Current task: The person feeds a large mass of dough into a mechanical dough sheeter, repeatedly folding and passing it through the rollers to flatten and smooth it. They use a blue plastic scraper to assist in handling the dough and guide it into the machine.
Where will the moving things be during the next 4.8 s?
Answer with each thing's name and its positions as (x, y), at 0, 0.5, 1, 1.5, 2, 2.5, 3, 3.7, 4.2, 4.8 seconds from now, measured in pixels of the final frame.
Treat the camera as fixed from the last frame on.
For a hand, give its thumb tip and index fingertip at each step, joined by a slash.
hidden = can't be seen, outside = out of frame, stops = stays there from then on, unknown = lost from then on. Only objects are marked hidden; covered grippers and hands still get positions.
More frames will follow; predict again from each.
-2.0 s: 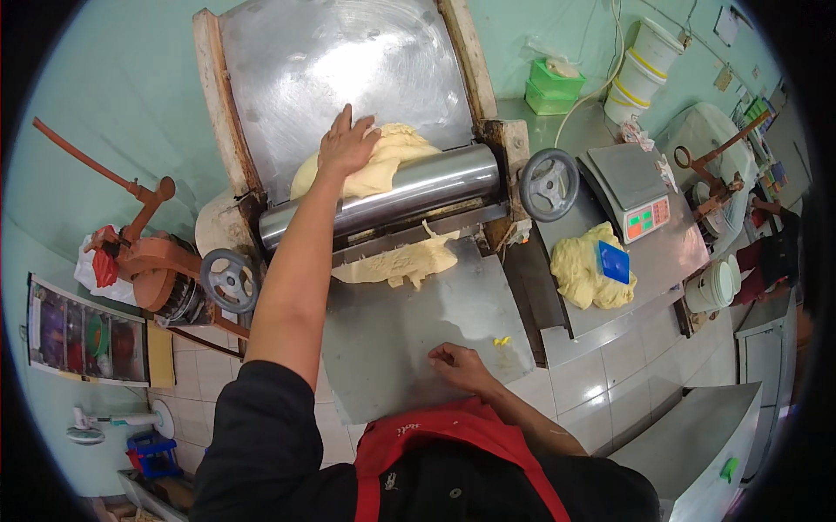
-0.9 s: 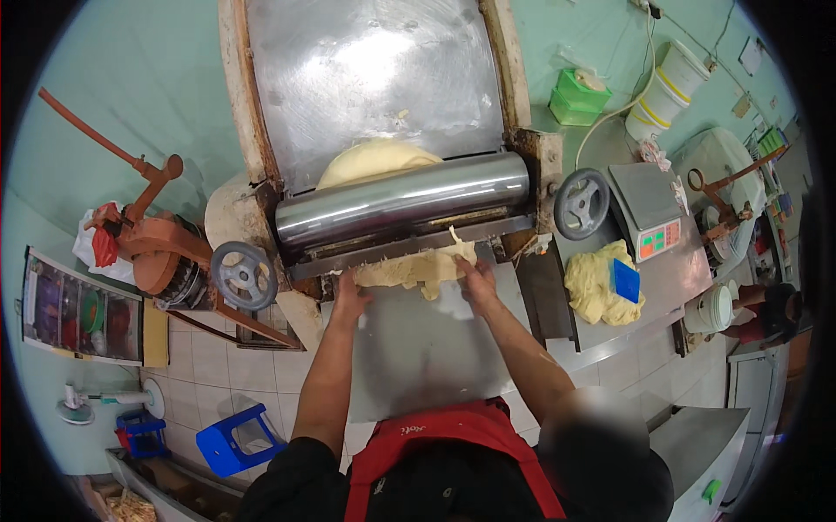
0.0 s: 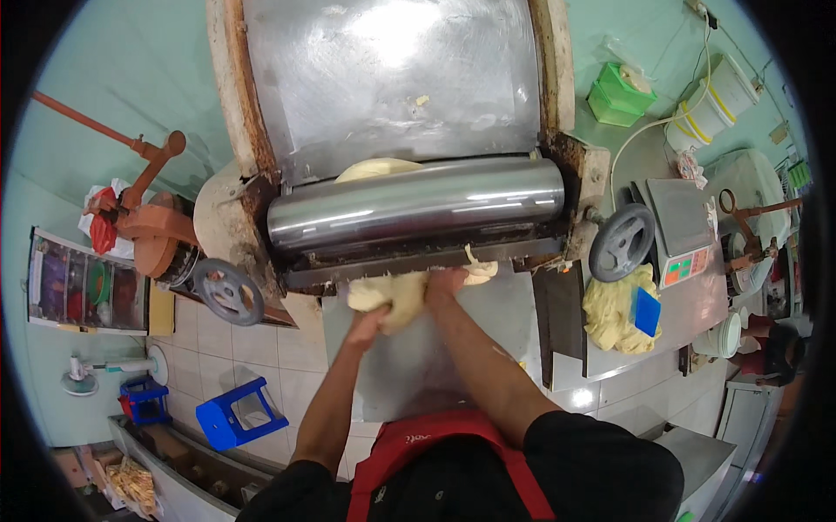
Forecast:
large pale yellow dough mass: (398, 295) (452, 337) (453, 443) (391, 77) (379, 81) (379, 82) (386, 101) (368, 153) (400, 183) (409, 280)
left hand: (387, 304)/(387, 291) (412, 396)/(395, 354) (365, 389)/(341, 310) (249, 271)/(216, 244) (256, 263)/(226, 238) (252, 270)/(221, 246) (252, 266)/(223, 243) (253, 260)/(224, 239) (326, 332)/(283, 305) (334, 254)/(357, 254)
right hand: (441, 256)/(449, 263) (484, 304)/(462, 293) (637, 264)/(648, 178) (348, 42)/(395, 33) (407, 36)/outside (369, 14)/outside (387, 48)/(425, 14) (385, 144)/(411, 109) (429, 322)/(447, 300) (427, 264)/(438, 262)

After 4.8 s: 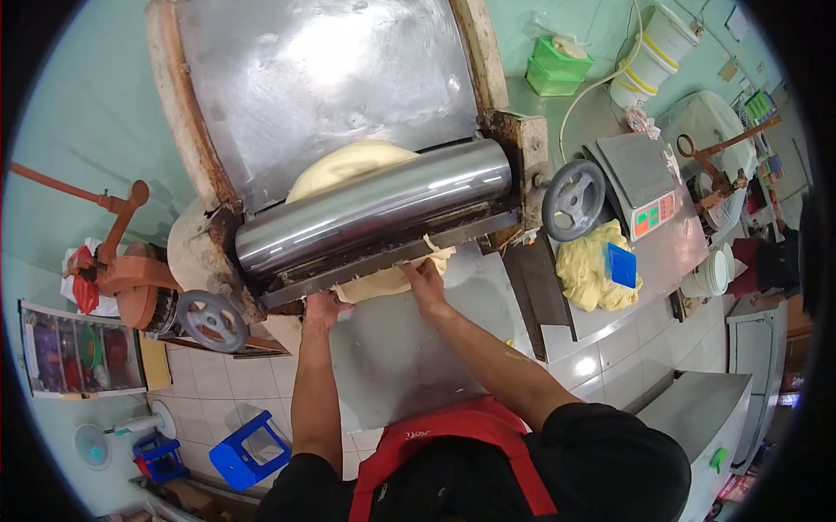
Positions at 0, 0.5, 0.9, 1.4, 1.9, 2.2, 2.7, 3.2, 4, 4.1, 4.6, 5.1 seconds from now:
large pale yellow dough mass: (383, 281) (379, 288) (372, 295) (445, 349) (365, 132) (348, 92) (349, 102) (359, 96) (349, 133) (348, 140) (356, 158) (402, 264)
left hand: (309, 270)/(331, 266) (329, 274)/(335, 264) (335, 289)/(339, 278) (392, 410)/(392, 365) (297, 290)/(321, 251) (226, 308)/(197, 280) (206, 271)/(200, 258) (205, 272)/(201, 262) (208, 272)/(205, 261) (208, 271)/(206, 259) (206, 268)/(202, 260) (341, 292)/(331, 285)
right hand: (398, 263)/(409, 260) (399, 268)/(411, 255) (403, 259)/(409, 258) (466, 310)/(458, 300) outside (314, 64)/(348, 53) (304, 31)/outside (302, 16)/outside (326, 95)/(350, 62) (331, 111)/(353, 79) (351, 197)/(373, 144) (419, 271)/(430, 272)

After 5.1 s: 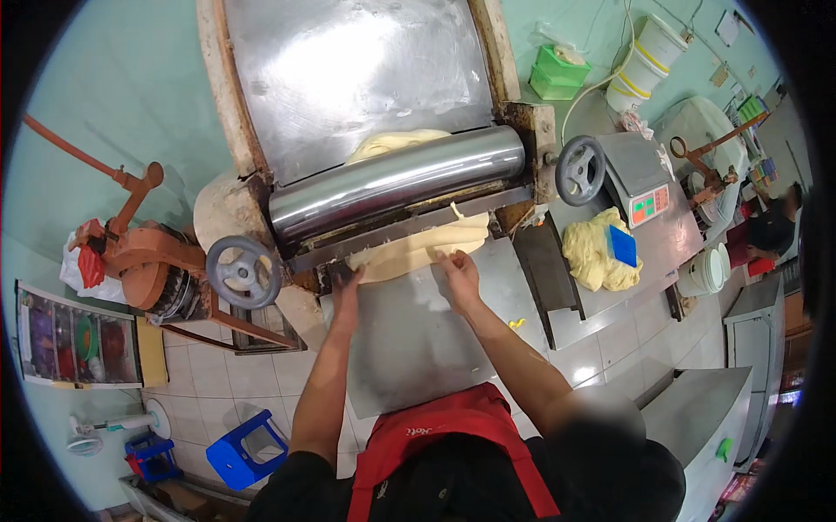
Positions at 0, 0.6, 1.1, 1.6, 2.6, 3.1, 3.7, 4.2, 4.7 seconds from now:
large pale yellow dough mass: (418, 249) (403, 276) (475, 335) (395, 92) (391, 82) (390, 81) (387, 91) (377, 129) (418, 247)
left hand: (360, 273)/(348, 267) (372, 278)/(371, 273) (408, 386)/(401, 331) (317, 266)/(302, 224) (268, 224)/(249, 210) (267, 224)/(250, 212) (266, 223)/(251, 212) (268, 222)/(253, 212) (397, 321)/(385, 293)
right hand: (438, 252)/(446, 256) (441, 230)/(441, 235) (512, 290)/(494, 284) outside (334, 13)/outside (347, 11)/outside (354, 45)/(367, 16) (375, 140)/(390, 106) (429, 281)/(444, 260)

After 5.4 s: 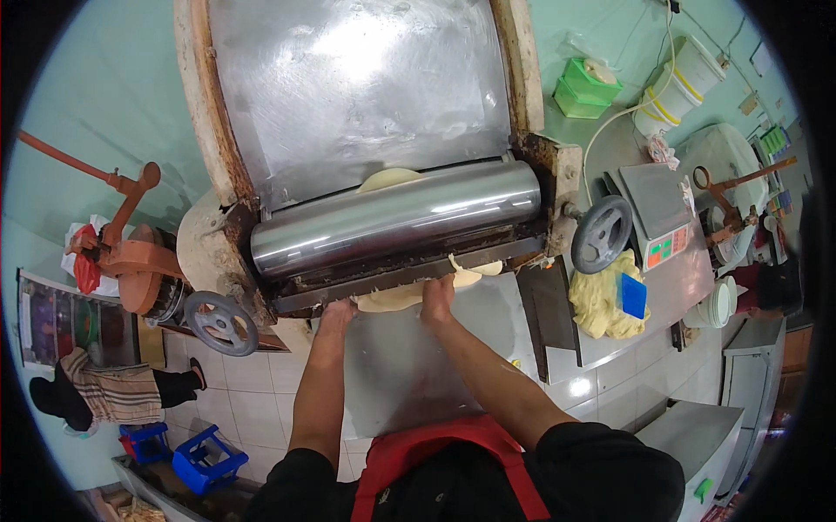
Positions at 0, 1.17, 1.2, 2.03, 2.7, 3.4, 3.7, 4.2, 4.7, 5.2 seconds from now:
large pale yellow dough mass: (398, 296) (377, 130) (386, 108) (361, 100) (368, 99) (365, 105) (358, 132) (372, 170) (406, 280) (396, 297)
left hand: (338, 268)/(348, 268) (358, 364)/(307, 295) (365, 358)/(309, 286) (236, 295)/(216, 271) (238, 294)/(217, 274) (236, 291)/(218, 275) (233, 291)/(218, 277) (229, 289)/(208, 272) (345, 283)/(341, 281) (356, 279)/(357, 272)
right hand: (426, 266)/(435, 262) (413, 30)/(439, 2) outside (301, 41)/outside (308, 34)/outside (322, 65)/(355, 9) (344, 133)/(369, 74) (376, 232)/(389, 176) (434, 274)/(438, 281) (424, 267)/(435, 269)

